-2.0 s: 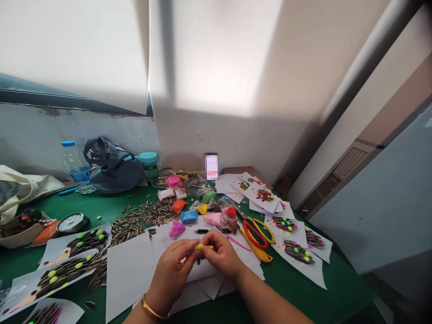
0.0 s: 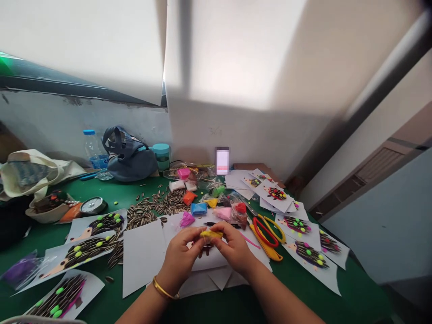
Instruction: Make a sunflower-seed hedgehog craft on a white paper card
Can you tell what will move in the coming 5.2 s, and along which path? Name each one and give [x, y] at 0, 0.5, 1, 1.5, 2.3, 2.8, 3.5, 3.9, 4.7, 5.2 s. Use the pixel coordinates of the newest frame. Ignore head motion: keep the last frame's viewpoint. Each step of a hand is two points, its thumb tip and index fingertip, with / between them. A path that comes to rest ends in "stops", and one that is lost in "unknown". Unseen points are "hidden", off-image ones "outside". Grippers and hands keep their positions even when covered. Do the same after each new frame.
small piece of yellow clay: [205, 234] [200, 234] [202, 233] [204, 235] [202, 235] [204, 239] [205, 242] [201, 231] [197, 229] [194, 227]
clear plastic packet of yellow clay: [215, 235] [207, 237] [210, 234] [209, 238] [209, 236] [211, 239] [216, 238] [219, 223] [213, 236] [221, 220]
left hand: [205, 237]/[208, 230] [203, 238]/[206, 238] [202, 235]/[207, 236] [207, 239]/[209, 246] [209, 237]/[210, 238] [204, 240]/[208, 237] [206, 242]/[209, 240] [203, 234]/[204, 226] [199, 230]/[202, 231] [198, 229]/[198, 218]
right hand: [211, 240]/[211, 233] [207, 239]/[206, 240] [210, 239]/[204, 230] [210, 240]/[204, 233] [209, 240]/[206, 239] [211, 241]/[210, 237] [212, 240]/[211, 237] [213, 223]/[216, 197] [210, 242]/[204, 223] [222, 222]/[217, 211]

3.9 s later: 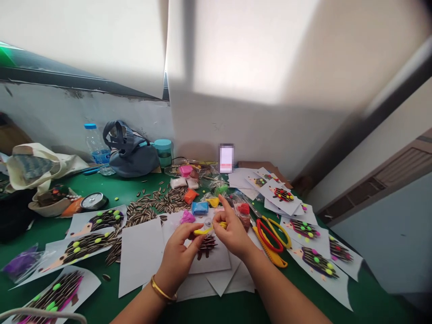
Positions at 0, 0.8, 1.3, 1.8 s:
small piece of yellow clay: [200, 232] [195, 230] [192, 229] [195, 235]
clear plastic packet of yellow clay: [220, 225] [213, 238] [222, 222] [231, 210]
left hand: [202, 236]/[204, 227] [198, 232]/[202, 232] [197, 231]/[198, 219] [201, 235]/[201, 229]
right hand: [214, 224]/[218, 197] [210, 245]/[204, 224] [223, 224]/[218, 212] [232, 210]/[231, 207]

